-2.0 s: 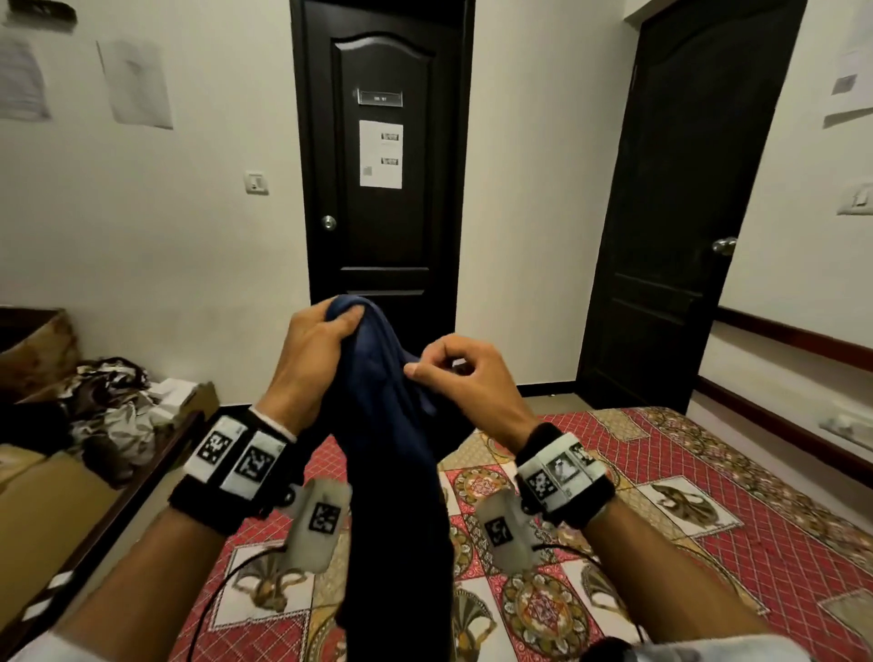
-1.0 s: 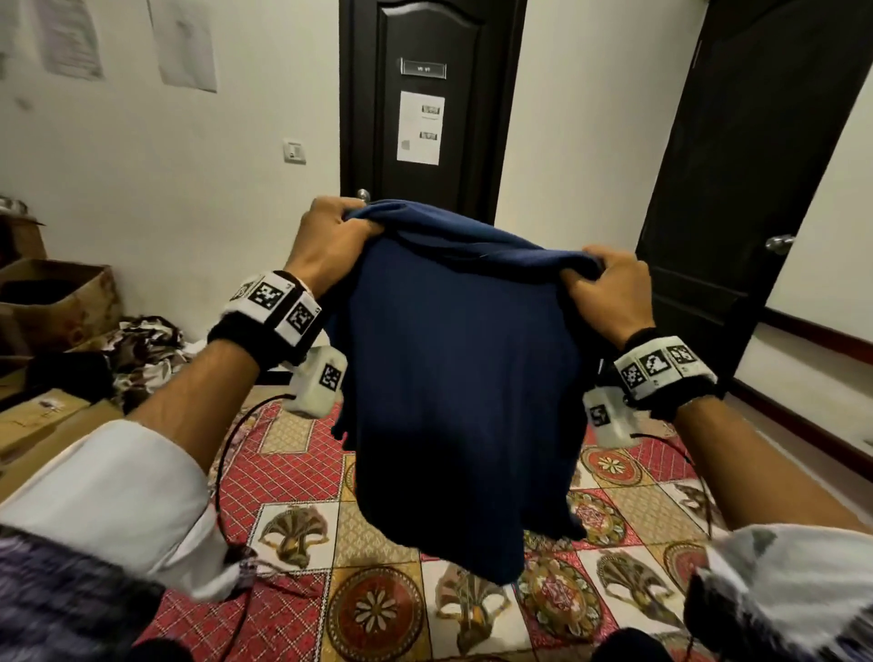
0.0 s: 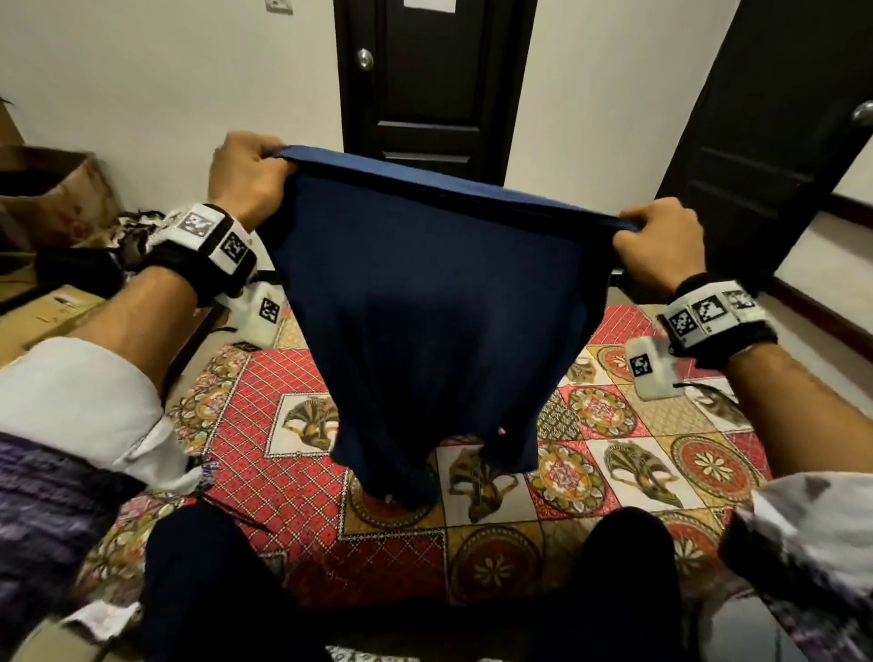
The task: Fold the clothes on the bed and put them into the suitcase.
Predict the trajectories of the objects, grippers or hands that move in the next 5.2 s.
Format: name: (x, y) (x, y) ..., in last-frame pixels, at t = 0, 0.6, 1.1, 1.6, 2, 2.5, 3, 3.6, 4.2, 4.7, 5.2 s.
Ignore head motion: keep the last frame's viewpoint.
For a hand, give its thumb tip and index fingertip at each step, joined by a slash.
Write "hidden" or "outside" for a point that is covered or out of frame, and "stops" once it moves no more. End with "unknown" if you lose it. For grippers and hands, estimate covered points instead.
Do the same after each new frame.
navy blue T-shirt: (436, 314) (408, 235) (314, 257) (208, 261) (398, 373) (473, 420) (439, 420) (426, 422) (427, 422) (430, 432) (425, 432)
left hand: (291, 163)/(289, 178) (228, 91)/(237, 84) (116, 88)/(131, 114) (30, 25)/(22, 33) (386, 222)/(386, 235) (544, 365)/(536, 352) (318, 447)/(298, 460) (302, 476)/(294, 481) (312, 487)/(309, 489) (293, 527)/(275, 529) (288, 485)/(282, 491)
right hand: (624, 239)/(611, 235) (604, 129)/(579, 133) (431, 182)/(443, 210) (287, 230)/(293, 251) (466, 359)/(458, 354) (578, 457)/(573, 462) (573, 466)/(586, 474) (586, 476)/(588, 478) (579, 479)/(588, 478) (596, 489)/(601, 493) (553, 476)/(554, 454)

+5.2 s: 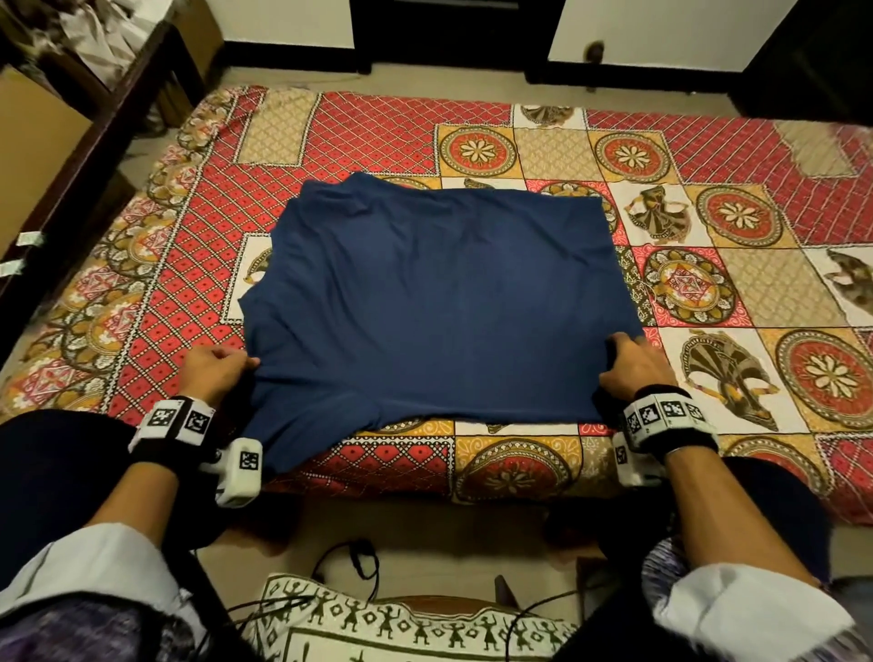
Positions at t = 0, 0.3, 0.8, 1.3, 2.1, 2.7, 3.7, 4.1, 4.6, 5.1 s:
navy blue T-shirt: (436, 307) (435, 308) (436, 309) (434, 307) (434, 310) (431, 312) (447, 343) (449, 328) (448, 328) (442, 323)
left hand: (252, 363)/(244, 372) (239, 374)/(237, 377) (237, 347)/(229, 366) (283, 355)/(246, 379) (300, 405)/(275, 376) (260, 403)/(221, 366) (343, 189)/(326, 173) (353, 168)/(353, 171) (354, 169)/(343, 151) (310, 197)/(300, 198)
right hand: (607, 378)/(614, 347) (606, 380)/(623, 350) (614, 381)/(639, 354) (611, 381)/(643, 348) (635, 396)/(666, 375) (639, 398)/(670, 371) (581, 215)/(574, 192) (586, 209)/(584, 200) (593, 206)/(587, 197) (593, 219)/(592, 209)

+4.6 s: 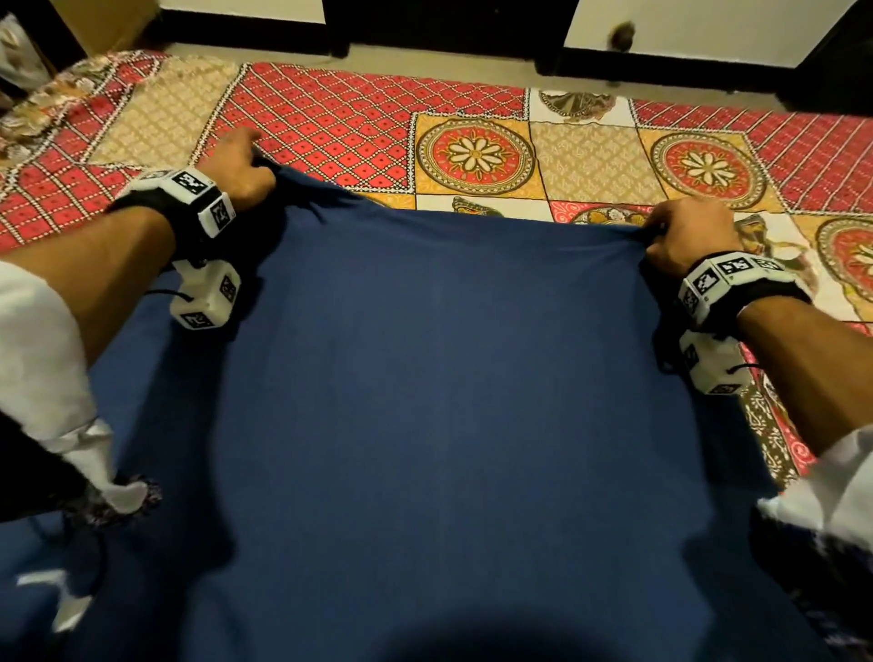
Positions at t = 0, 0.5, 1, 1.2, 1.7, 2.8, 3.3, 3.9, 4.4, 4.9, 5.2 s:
navy blue T-shirt: (423, 437) (410, 436) (408, 443) (413, 442) (410, 446) (386, 485) (359, 585) (339, 633) outside outside (281, 661)
left hand: (271, 177)/(258, 148) (193, 222)/(175, 225) (173, 223)/(169, 230) (158, 250)/(144, 264) (123, 265)/(126, 241) (205, 277)/(195, 249) outside/(84, 645) outside outside/(68, 659) (17, 544)/outside outside
right hand: (660, 247)/(648, 231) (661, 269)/(657, 251) (650, 278)/(660, 248) (647, 283)/(661, 246) (638, 289)/(659, 251) (750, 320)/(732, 311) outside outside outside outside outside

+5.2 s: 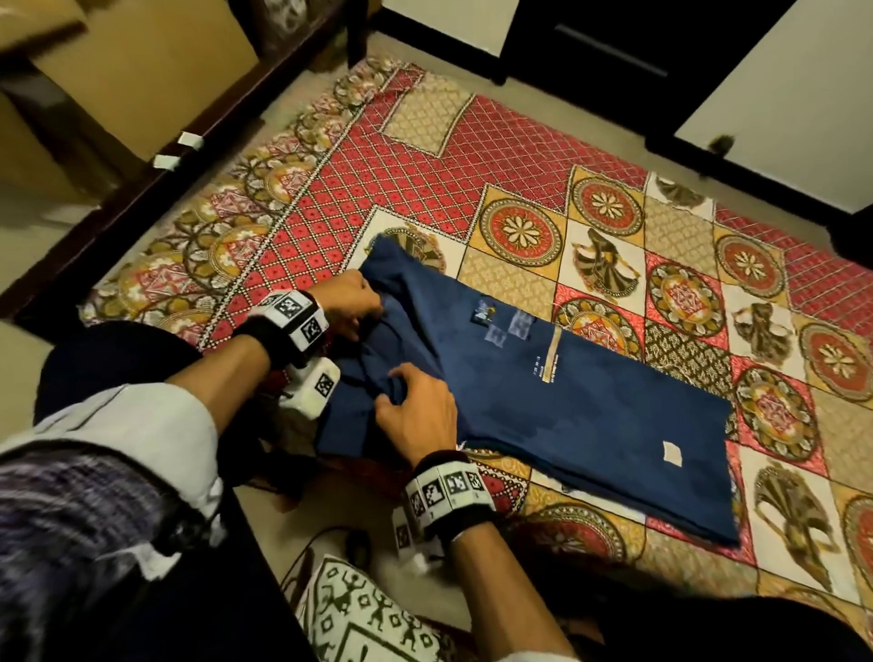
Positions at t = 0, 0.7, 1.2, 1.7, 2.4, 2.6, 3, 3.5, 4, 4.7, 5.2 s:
left hand: (376, 314)/(372, 317) (340, 317)/(334, 319) (370, 300)/(351, 306) (362, 274)/(354, 287) (423, 319)/(437, 281) (424, 300)/(418, 265) (449, 318)/(445, 280) (451, 324)/(452, 279) (428, 306)/(432, 308) (404, 313)/(406, 318) (409, 316)/(407, 322)
right hand: (380, 396)/(390, 371) (357, 463)/(341, 456) (337, 462)/(351, 414) (336, 441)/(356, 406) (475, 404)/(472, 379) (547, 457)/(573, 421) (651, 410)/(677, 388) (683, 450)/(707, 410) (503, 448)/(497, 423) (447, 444)/(445, 438) (465, 420)/(460, 415)

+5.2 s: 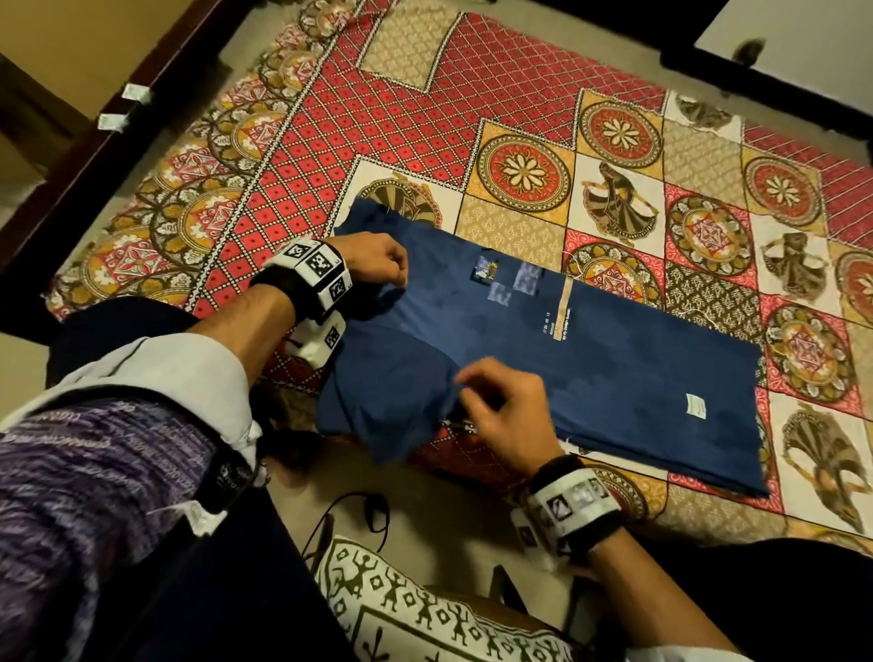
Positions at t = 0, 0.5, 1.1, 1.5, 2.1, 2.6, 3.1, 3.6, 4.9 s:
left hand: (403, 279)/(402, 285) (435, 269)/(397, 282) (375, 259)/(383, 245) (388, 293)/(383, 281) (391, 277)/(394, 289) (407, 286)/(399, 280) (396, 276)/(400, 279) (424, 286)/(433, 274) (413, 295)/(410, 285)
right hand: (471, 388)/(465, 384) (520, 358)/(551, 340) (497, 394)/(499, 383) (478, 392)/(509, 355) (505, 368)/(496, 353) (471, 366)/(512, 341) (511, 357)/(524, 332) (511, 365)/(510, 333) (482, 339)/(511, 301)

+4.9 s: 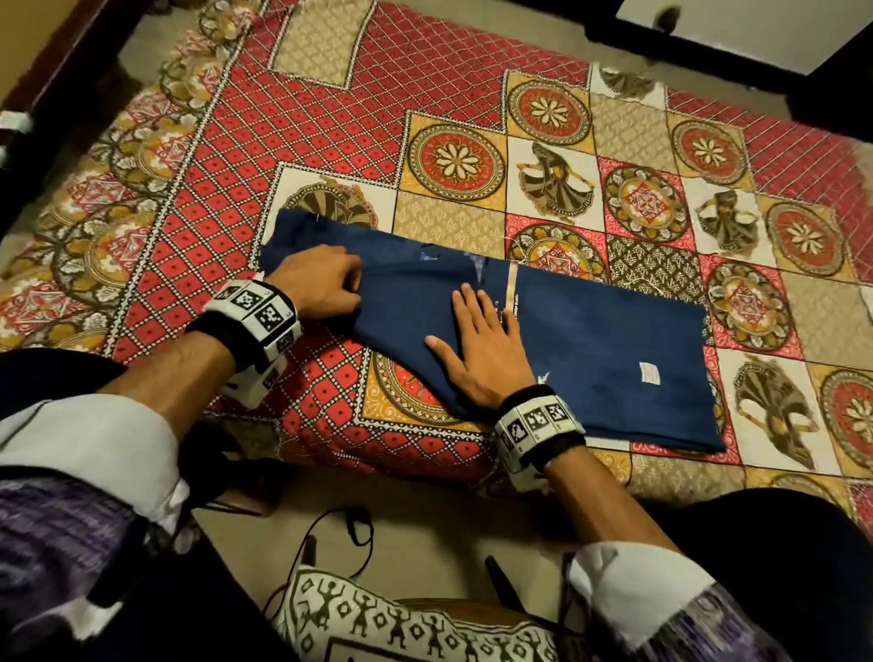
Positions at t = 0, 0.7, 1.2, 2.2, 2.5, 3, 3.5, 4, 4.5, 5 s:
navy blue T-shirt: (498, 334) (484, 330) (445, 327) (392, 301) (375, 300) (381, 305) (385, 309) (380, 313) (382, 308) (507, 323)
left hand: (354, 302)/(350, 291) (455, 386)/(475, 343) (443, 247)/(446, 273) (280, 224)/(284, 214) (290, 237)/(280, 210) (349, 299)/(333, 242) (354, 296)/(321, 235) (304, 288)/(272, 278) (307, 266)/(295, 263) (393, 263)/(399, 250)
right hand: (431, 338)/(457, 295) (681, 385)/(696, 404) (528, 292)/(532, 274) (270, 327)/(282, 292) (401, 326)/(430, 293) (431, 303)/(462, 263) (445, 306)/(478, 270) (474, 322)/(484, 320) (468, 325)/(472, 322) (640, 320)/(641, 306)

